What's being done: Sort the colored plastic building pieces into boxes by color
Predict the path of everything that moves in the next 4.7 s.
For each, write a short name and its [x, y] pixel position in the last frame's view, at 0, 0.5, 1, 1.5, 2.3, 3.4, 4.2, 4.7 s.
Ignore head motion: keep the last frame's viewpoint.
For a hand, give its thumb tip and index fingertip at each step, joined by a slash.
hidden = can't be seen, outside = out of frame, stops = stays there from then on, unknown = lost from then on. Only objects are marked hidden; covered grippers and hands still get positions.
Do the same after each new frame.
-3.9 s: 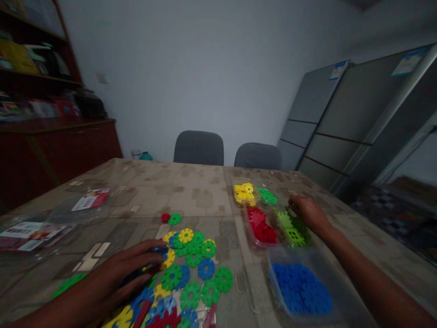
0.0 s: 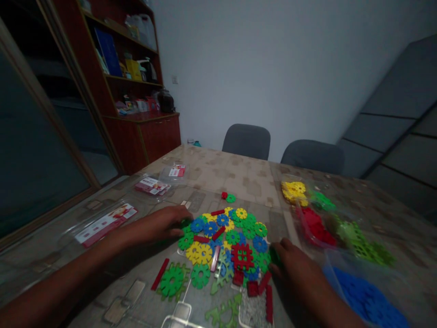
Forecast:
bunch of green gear discs: [274, 255] [265, 258] [268, 251] [263, 257] [262, 261] [262, 258] [255, 278] [248, 256]
green gear disc: [172, 279] [177, 276] [194, 250] [217, 236] [231, 235] [231, 236] [214, 263] [199, 288]
left hand: [180, 232]/[190, 224] [159, 291]/[181, 267] [190, 251]/[200, 250] [215, 239]/[216, 241] [224, 241]/[232, 232] [226, 242]/[231, 232] unknown
right hand: [276, 264]/[269, 256] [269, 255]/[269, 255] [271, 258]/[265, 257] [270, 266]/[260, 248] [268, 268]/[261, 253] [266, 264]/[259, 261] [263, 287]/[257, 290] [253, 266]/[245, 245]

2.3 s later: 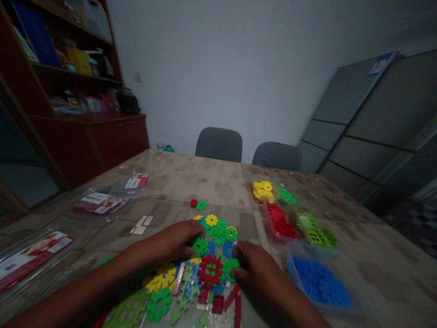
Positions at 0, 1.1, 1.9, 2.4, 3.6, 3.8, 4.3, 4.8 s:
bunch of green gear discs: [232, 269] [230, 266] [223, 291] [217, 267] [246, 238] [290, 193] [283, 197] [283, 197]
green gear disc: [200, 247] [200, 248] [178, 286] [156, 323] hidden hidden hidden hidden
small red cube: [203, 295] [203, 295] [203, 295] [203, 295] [203, 295] [203, 295] [203, 295] [207, 278]
right hand: [238, 275]/[232, 260] [236, 272]/[228, 270] [232, 298]/[225, 303] [223, 277]/[215, 255] [246, 245]/[242, 241] [289, 195]/[289, 196] [294, 183]/[291, 187] unknown

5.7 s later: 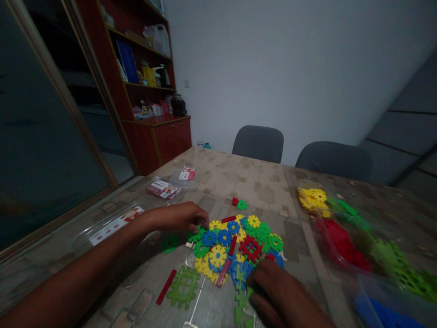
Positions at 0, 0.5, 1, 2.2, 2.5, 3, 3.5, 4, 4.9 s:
small stack of green gear discs: hidden [273, 242] [276, 245] [260, 301] [259, 300] [264, 303] [274, 289] [268, 281] [350, 210]
green gear disc: [199, 233] [201, 231] [200, 219] [202, 265] [203, 266] [197, 235] [172, 244] [181, 241] hidden
small red cube: [270, 260] [278, 261] stops
left hand: [193, 232]/[205, 230] [193, 237]/[205, 228] [195, 223]/[196, 218] [193, 267]/[199, 264] [197, 270]/[202, 266] [188, 238]/[194, 235] [162, 247]/[179, 240] [172, 247]/[181, 237] [237, 244]/[243, 226]
right hand: [258, 295]/[246, 290] [280, 254]/[273, 242] [277, 246]/[280, 247] [271, 308]/[268, 318] [275, 312]/[257, 291] [280, 316]/[264, 300] [284, 300]/[275, 292] [276, 291]/[269, 289] [351, 218]/[344, 207]

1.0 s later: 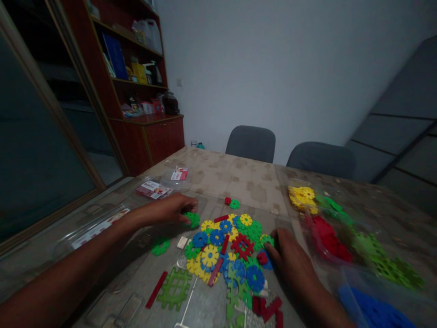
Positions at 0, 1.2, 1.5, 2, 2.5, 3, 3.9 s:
small stack of green gear discs: [268, 242] [252, 299] [251, 297] [256, 300] [265, 286] [260, 278] [335, 207]
green gear disc: [193, 220] [193, 266] [195, 267] [189, 236] [163, 246] [172, 243] hidden
left hand: [187, 224]/[188, 219] [184, 269]/[190, 265] [188, 271]/[194, 267] [180, 240]/[186, 236] [152, 250]/[170, 242] [163, 249]/[172, 239] [229, 243]/[235, 226]
right hand: [268, 244]/[271, 245] [262, 304]/[259, 314] [265, 308]/[249, 288] [271, 311]/[255, 296] [275, 295]/[266, 288] [267, 287]/[260, 285] [336, 214]/[330, 204]

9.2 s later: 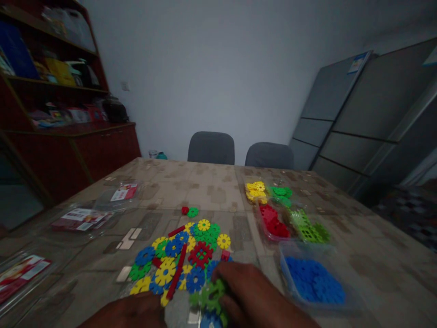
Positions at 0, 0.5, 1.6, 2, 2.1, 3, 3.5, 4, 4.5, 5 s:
light green square lattice piece: hidden [196, 292] [242, 256] [241, 255] [242, 256] [305, 218] [304, 222] stops
light green triangular lattice piece: [210, 298] [315, 218] [309, 218] [303, 219] [301, 218] hidden hidden hidden hidden hidden
right hand: [227, 300]/[214, 289] [319, 217]/[319, 216] [312, 213]/[311, 213] [311, 215]/[310, 217] [307, 214]/[307, 213] [305, 211]/[304, 218] [318, 217]/[312, 220] [321, 226]/[318, 227] [323, 225]/[324, 230] [326, 227]/[322, 231]

